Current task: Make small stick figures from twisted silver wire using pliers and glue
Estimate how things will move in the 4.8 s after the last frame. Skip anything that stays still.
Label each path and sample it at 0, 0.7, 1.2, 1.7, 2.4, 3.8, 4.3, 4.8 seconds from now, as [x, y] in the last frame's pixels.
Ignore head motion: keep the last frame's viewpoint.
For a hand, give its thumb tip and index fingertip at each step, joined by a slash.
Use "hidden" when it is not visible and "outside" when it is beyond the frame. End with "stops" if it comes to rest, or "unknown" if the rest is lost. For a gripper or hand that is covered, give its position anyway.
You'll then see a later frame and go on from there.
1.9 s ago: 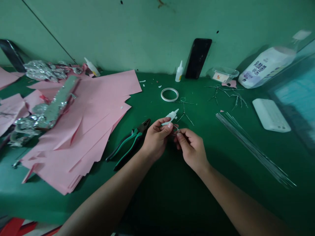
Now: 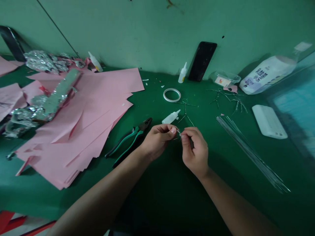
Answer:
left hand: [181, 129]/[178, 134] [177, 127]/[177, 129] [177, 126]/[176, 130] [180, 128]/[178, 131] [181, 133]/[179, 138] [179, 126]/[179, 129] [181, 127]/[182, 128] [180, 128]/[180, 134]
right hand: [184, 136]/[180, 137] [182, 133]/[180, 130] [180, 135]/[177, 133] [182, 133]/[179, 131] [180, 139]/[180, 144] [182, 136]/[180, 136] [183, 134]/[180, 131] [182, 133]/[179, 137]

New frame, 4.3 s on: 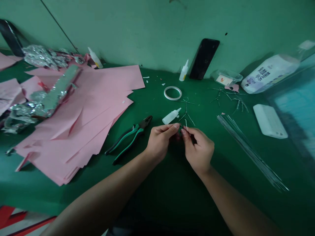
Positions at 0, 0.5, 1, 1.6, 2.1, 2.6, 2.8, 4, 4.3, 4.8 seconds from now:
short bent silver wire: [183, 127] [181, 131] [183, 129] [183, 130] [178, 134] [172, 130] [176, 132] [183, 142] [181, 131] [182, 131]
left hand: [181, 125]/[182, 126] [181, 126]/[181, 132] [183, 127]/[186, 129] [183, 126]/[183, 129] [180, 126]/[178, 131] [181, 129]/[176, 134] [179, 126]/[176, 131] [181, 138]/[178, 143] [179, 133]/[178, 139] [179, 133]/[178, 139]
right hand: [183, 132]/[181, 129] [182, 131]/[180, 135] [187, 129]/[184, 132] [186, 132]/[186, 135] [184, 135]/[181, 130] [179, 139]/[179, 141] [180, 137]/[182, 140] [186, 137]/[183, 135] [184, 134]/[182, 132] [186, 135]/[181, 127]

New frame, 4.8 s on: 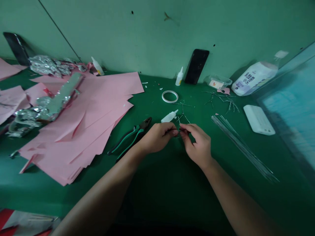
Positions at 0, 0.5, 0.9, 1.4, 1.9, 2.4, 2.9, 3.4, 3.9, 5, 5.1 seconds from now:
left hand: [177, 131]/[177, 136] [176, 131]/[180, 133] [177, 130]/[180, 133] [179, 129]/[182, 131] [174, 129]/[177, 132] [174, 128]/[176, 132] [173, 127]/[175, 130] [176, 128]/[176, 132] [176, 129]/[176, 133] [175, 129]/[178, 128] [175, 129]/[177, 129]
right hand: [183, 132]/[178, 126] [183, 132]/[182, 125] [183, 130]/[181, 127] [181, 131]/[182, 126] [182, 131]/[177, 125] [183, 130]/[177, 130] [180, 129]/[177, 128] [181, 129]/[177, 129] [181, 128]/[179, 129] [179, 134]/[178, 132] [178, 135]/[177, 133]

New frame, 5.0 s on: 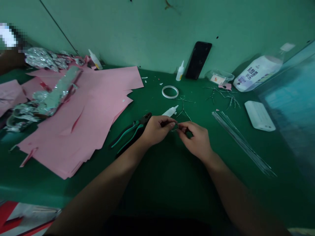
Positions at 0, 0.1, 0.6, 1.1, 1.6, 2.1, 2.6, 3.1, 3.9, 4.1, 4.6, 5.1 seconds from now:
right hand: [179, 130]/[177, 127] [178, 130]/[176, 128] [179, 128]/[176, 127] [181, 125]/[183, 131] [179, 128]/[177, 123] [178, 128]/[175, 130] [178, 126]/[175, 126] [181, 127]/[182, 122] [182, 126]/[181, 126] [183, 130]/[185, 129] [182, 125]/[181, 126] [179, 128]/[177, 130]

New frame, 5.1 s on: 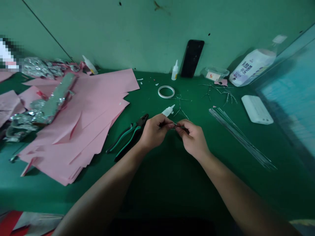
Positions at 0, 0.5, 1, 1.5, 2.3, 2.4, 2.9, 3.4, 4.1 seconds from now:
right hand: [176, 128]/[174, 129] [177, 128]/[173, 123] [181, 123]/[180, 128] [179, 123]/[178, 126] [175, 127]/[172, 123] [175, 127]/[172, 124] [174, 129]/[171, 129] [176, 127]/[174, 124] [177, 127]/[174, 130]

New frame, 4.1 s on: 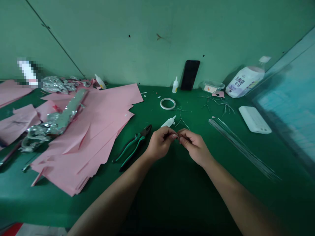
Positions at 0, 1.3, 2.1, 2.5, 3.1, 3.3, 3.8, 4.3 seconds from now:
short bent silver wire: [178, 136] [178, 133] [178, 130] [179, 131] [179, 129] [181, 131] [180, 131] [182, 133]
left hand: [175, 135]/[176, 138] [179, 134]/[175, 136] [177, 133]/[172, 129] [177, 135]/[175, 132] [179, 136]/[173, 132] [178, 137]/[176, 135] [178, 136]/[177, 134] [178, 137]/[182, 138]
right hand: [179, 137]/[177, 140] [182, 134]/[180, 132] [180, 136]/[178, 133] [179, 138]/[183, 137] [183, 136]/[193, 140] [182, 135]/[194, 139] [182, 134]/[184, 132] [182, 134]/[181, 138]

